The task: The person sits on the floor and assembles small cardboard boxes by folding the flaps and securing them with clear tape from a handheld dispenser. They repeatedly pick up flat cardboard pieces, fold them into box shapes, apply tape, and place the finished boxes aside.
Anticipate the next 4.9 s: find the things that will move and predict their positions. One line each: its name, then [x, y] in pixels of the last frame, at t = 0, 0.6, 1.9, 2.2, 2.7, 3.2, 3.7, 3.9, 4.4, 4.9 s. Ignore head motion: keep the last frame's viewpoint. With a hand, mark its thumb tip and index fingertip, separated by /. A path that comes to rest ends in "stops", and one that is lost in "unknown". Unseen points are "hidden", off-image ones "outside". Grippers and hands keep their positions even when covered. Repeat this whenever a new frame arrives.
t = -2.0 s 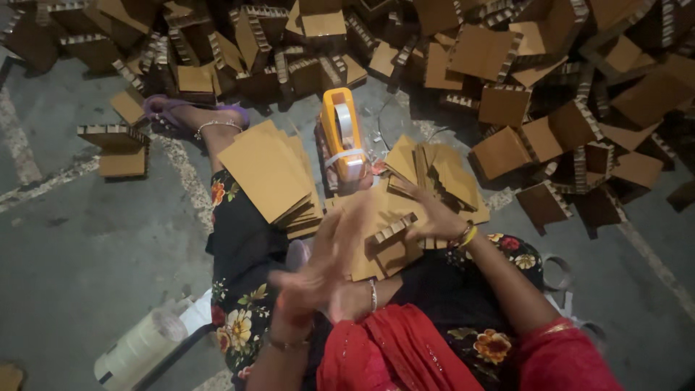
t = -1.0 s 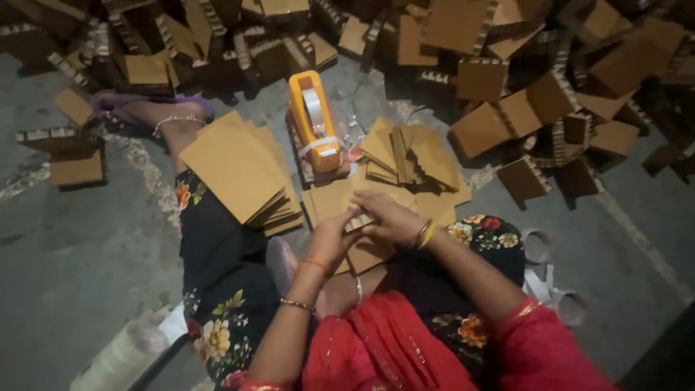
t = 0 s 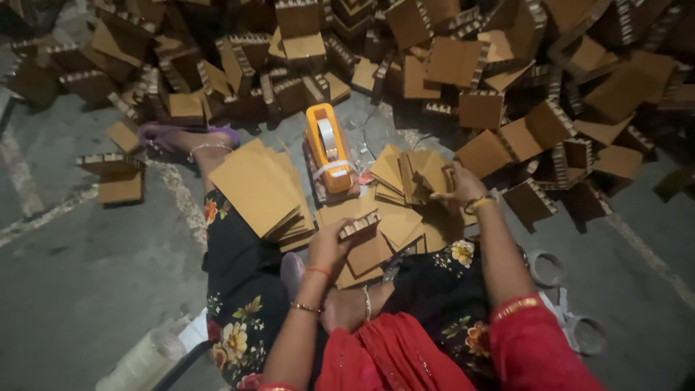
L-shaped honeycomb cardboard piece: [364, 241] [352, 233] [360, 232] [355, 243] [350, 233] [353, 225] [356, 228] [362, 231] [354, 213] [354, 233]
small flat cardboard sheet: [437, 177] [366, 228] hidden hidden hidden hidden hidden hidden hidden hidden
left hand: [354, 239]/[354, 220] [350, 228]/[345, 212] [353, 232]/[345, 217] [344, 236]/[341, 218] [333, 225]/[339, 206] [336, 220]/[342, 202] [341, 220]/[350, 206] [351, 234]/[362, 218] [346, 224]/[328, 215] [339, 221]/[343, 206]
right hand: [434, 201]/[446, 168] [373, 246]/[390, 218] [371, 217]/[380, 210] [371, 236]/[359, 220] [346, 155]/[348, 154] [362, 218]/[371, 222] [353, 193]/[352, 196] [368, 210]/[364, 208] [363, 218]/[374, 191] [356, 194]/[358, 183]

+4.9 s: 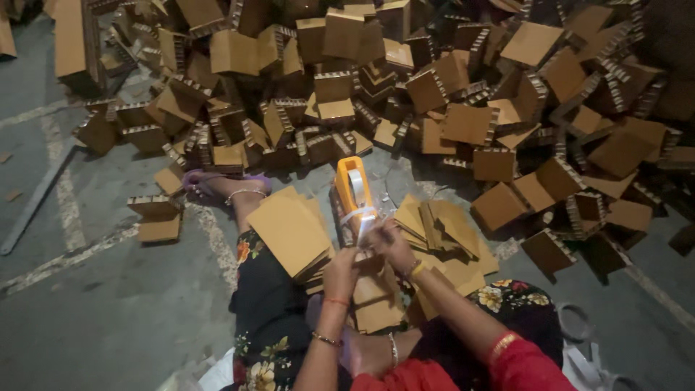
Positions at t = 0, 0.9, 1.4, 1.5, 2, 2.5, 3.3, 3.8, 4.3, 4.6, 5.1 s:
L-shaped honeycomb cardboard piece: [369, 276] [374, 275] [375, 271] [376, 272] [360, 268] [369, 271] [380, 269] [393, 212] [300, 96] stops
left hand: [355, 264]/[359, 249] [356, 259]/[362, 252] [364, 267]/[369, 256] [366, 273]/[372, 258] [344, 268]/[345, 243] [356, 269]/[354, 243] [367, 278]/[368, 254] [428, 389]/[477, 365] outside [416, 293]/[413, 293] [366, 278]/[354, 252]
right hand: [372, 238]/[373, 228] [370, 254]/[374, 235] [376, 244]/[374, 238] [375, 238]/[375, 233] [367, 256]/[366, 239] [374, 249]/[372, 255] [376, 249]/[370, 242] [425, 221]/[415, 192] [492, 197]/[508, 179] [490, 217]/[515, 197] [481, 212]/[510, 194]

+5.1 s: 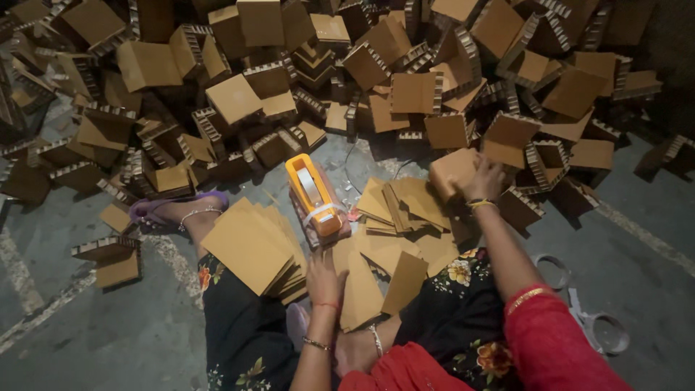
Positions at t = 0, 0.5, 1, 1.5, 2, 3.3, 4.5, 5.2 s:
L-shaped honeycomb cardboard piece: [454, 174] [436, 188] [403, 188] [323, 281] [345, 281] [332, 266] [341, 273] [330, 273]
long flat cardboard sheet: [359, 288] [356, 284] [351, 278] [332, 299] [336, 294] [334, 300] [347, 306] [330, 313]
left hand: [347, 272]/[330, 248] [350, 273]/[323, 244] [331, 250]/[326, 240] [324, 254]/[323, 240] [323, 254]/[320, 244] [326, 263]/[321, 242] [333, 269]/[329, 250] [334, 260]/[331, 242]
right hand: [452, 180]/[477, 157] [444, 186]/[461, 164] [426, 209]/[429, 200] [356, 287]/[350, 243] [363, 280]/[348, 234] [397, 269]/[397, 269] [359, 258]/[352, 237] [350, 256]/[353, 261]

